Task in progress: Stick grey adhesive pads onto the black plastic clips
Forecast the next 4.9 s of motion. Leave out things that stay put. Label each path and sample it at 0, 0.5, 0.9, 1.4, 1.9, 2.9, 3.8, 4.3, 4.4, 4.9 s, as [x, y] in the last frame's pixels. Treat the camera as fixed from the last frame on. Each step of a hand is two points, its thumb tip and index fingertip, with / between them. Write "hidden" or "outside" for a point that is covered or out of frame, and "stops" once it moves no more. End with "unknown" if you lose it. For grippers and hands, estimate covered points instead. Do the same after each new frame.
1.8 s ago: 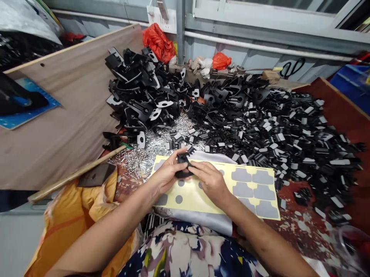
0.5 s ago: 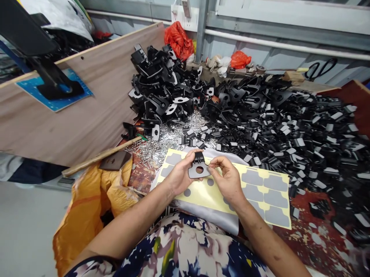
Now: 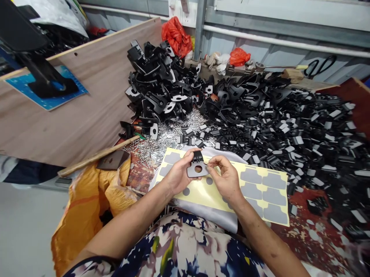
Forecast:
black plastic clip: [197, 162] [197, 166] [182, 69] hidden hidden hidden hidden hidden hidden hidden
black plastic clip: hidden hidden hidden [196, 138] [190, 160] [195, 163] [189, 165] [196, 166] [199, 167] [190, 166]
grey adhesive pad: [167, 186] [167, 186] [167, 186] [167, 186] [167, 186] [196, 171] [192, 175] [197, 177] [199, 179] [190, 175]
left hand: [196, 154]/[199, 150] [208, 171]/[201, 158] [175, 89]/[178, 84] [200, 144]/[192, 128] [195, 163]/[196, 152] [192, 153]/[198, 151] [199, 167]/[191, 156] [201, 171]/[199, 164] [201, 171]/[201, 166] [196, 166]/[195, 160]
right hand: [208, 166]/[209, 164] [207, 174]/[213, 156] [228, 134]/[224, 132] [208, 147]/[198, 147] [177, 206]/[167, 206] [207, 166]/[209, 165] [201, 170]/[207, 159] [208, 170]/[207, 170] [209, 171]/[206, 172] [215, 183]/[211, 183]

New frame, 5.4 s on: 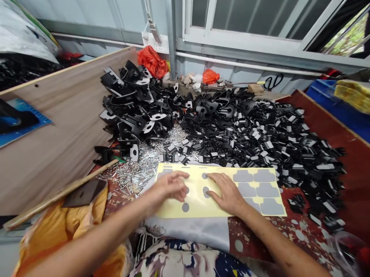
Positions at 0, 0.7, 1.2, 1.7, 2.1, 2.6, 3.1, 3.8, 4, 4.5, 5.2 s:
yellow backing sheet of grey pads: [219, 191] [220, 197] [223, 197] stops
black plastic clip: hidden [177, 152] [176, 171] [177, 179] [178, 179] [178, 180] [177, 180] hidden hidden hidden hidden
black plastic clip: hidden hidden hidden hidden hidden hidden hidden hidden hidden [199, 124] [167, 163]
grey adhesive pad: [146, 198] [146, 198] [146, 198] [182, 186] [181, 186] [180, 187] [180, 192] hidden hidden hidden hidden
left hand: [186, 177]/[186, 170] [176, 168]/[173, 154] [181, 172]/[180, 160] [172, 169]/[179, 165] [173, 169]/[181, 166] [173, 171]/[180, 167] [187, 185]/[179, 172] [148, 124]/[150, 117] [175, 162]/[176, 154] [179, 165]/[175, 154] [169, 168]/[167, 154]
right hand: [209, 187]/[207, 175] [185, 155]/[180, 155] [180, 208]/[172, 207] [192, 180]/[195, 176] [190, 180]/[193, 178] [190, 182]/[192, 179] [187, 187]/[189, 174] [182, 131]/[177, 128] [185, 128]/[181, 126] [203, 122]/[198, 122] [184, 186]/[174, 184]

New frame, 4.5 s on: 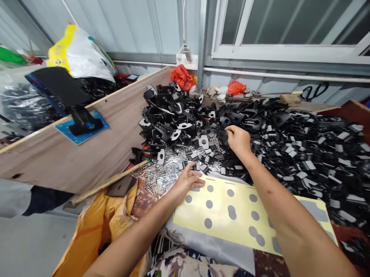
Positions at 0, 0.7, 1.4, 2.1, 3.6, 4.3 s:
yellow backing sheet of grey pads: [249, 214] [249, 214] [249, 214] [249, 214] [189, 205] [185, 193]
black plastic clip: [223, 136] [191, 172] [189, 205] [192, 193] hidden hidden
grey adhesive pad: hidden hidden [190, 183] [196, 201] hidden hidden
left hand: [202, 176]/[197, 164] [193, 177]/[191, 163] [193, 206]/[195, 192] [187, 184]/[196, 178] unknown
right hand: [227, 135]/[222, 134] [205, 198]/[196, 194] [201, 198]/[204, 187] [204, 197]/[205, 189] [182, 224]/[177, 202] [237, 137]/[232, 136]

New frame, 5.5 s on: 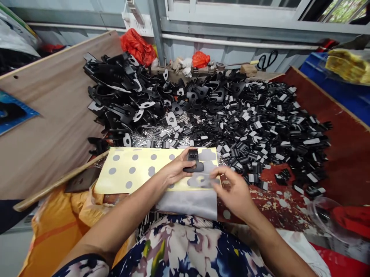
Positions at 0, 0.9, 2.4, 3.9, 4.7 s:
black plastic clip: hidden hidden [190, 153] [188, 163] [188, 163]
grey adhesive pad: [202, 181] [187, 174] hidden hidden hidden
grey adhesive pad: [190, 174] [190, 174] [190, 174] [180, 170] [181, 170]
left hand: [197, 163]/[196, 151] [196, 166]/[195, 156] [191, 160]/[186, 153] [183, 152]/[189, 150] [184, 156]/[188, 152]
right hand: [211, 186]/[209, 179] [202, 171]/[199, 168] [199, 160]/[198, 157] [201, 165]/[202, 163] [199, 166]/[201, 164]

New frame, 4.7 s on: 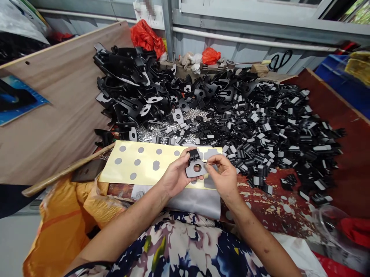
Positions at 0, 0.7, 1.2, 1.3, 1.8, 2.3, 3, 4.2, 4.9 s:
black plastic clip: [195, 162] [191, 162] [187, 172] [174, 148] hidden hidden hidden hidden hidden
black plastic clip: hidden hidden hidden hidden hidden [200, 107] [219, 195] [189, 157] [192, 160]
grey adhesive pad: [197, 168] [196, 174] [184, 180] [171, 155] hidden hidden hidden hidden hidden
grey adhesive pad: hidden hidden [194, 153] [194, 153] [194, 153] [194, 153] [194, 153] [198, 165] [193, 167]
left hand: [192, 154]/[195, 150] [201, 165]/[192, 156] [188, 176]/[194, 159] [172, 150]/[176, 134] [186, 152]/[187, 150] [183, 151]/[184, 152] [214, 193]/[217, 181] [190, 148]/[192, 145] [188, 148]/[194, 147]
right hand: [206, 165]/[208, 163] [200, 173]/[198, 164] [198, 161]/[190, 155] [197, 142]/[191, 141] [185, 108]/[181, 100] [208, 112]/[203, 110] [211, 180]/[205, 180] [207, 161]/[208, 154] [203, 162]/[203, 158]

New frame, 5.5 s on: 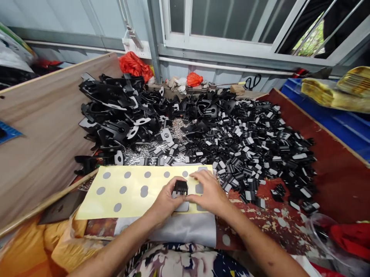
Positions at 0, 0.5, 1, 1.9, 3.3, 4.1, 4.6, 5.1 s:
yellow backing sheet of grey pads: [147, 191] [147, 191] [147, 191] [147, 191] [147, 191] [147, 191] [147, 191] [156, 191]
black plastic clip: [181, 192] [124, 101] [153, 106] hidden hidden hidden hidden hidden
black plastic clip: [199, 128] [196, 130] [187, 178] [208, 192] [203, 192] [204, 191] [186, 189] [162, 169]
grey adhesive pad: [182, 205] [127, 102] [155, 107] hidden hidden hidden hidden hidden
grey adhesive pad: [206, 202] [206, 202] [206, 202] [211, 198] [202, 198] [201, 197] [188, 197] [157, 177]
left hand: [185, 197]/[184, 184] [121, 104]/[100, 95] [195, 177]/[191, 172] [204, 176]/[208, 174] [208, 194]/[203, 178] [202, 196]/[199, 185] [190, 190]/[189, 184] [162, 168]/[162, 155]
right hand: [187, 190]/[190, 175] [204, 132]/[201, 132] [213, 189]/[209, 186] [224, 194]/[225, 190] [212, 196]/[210, 195] [209, 191]/[210, 186] [201, 205]/[197, 208] [194, 190]/[185, 171]

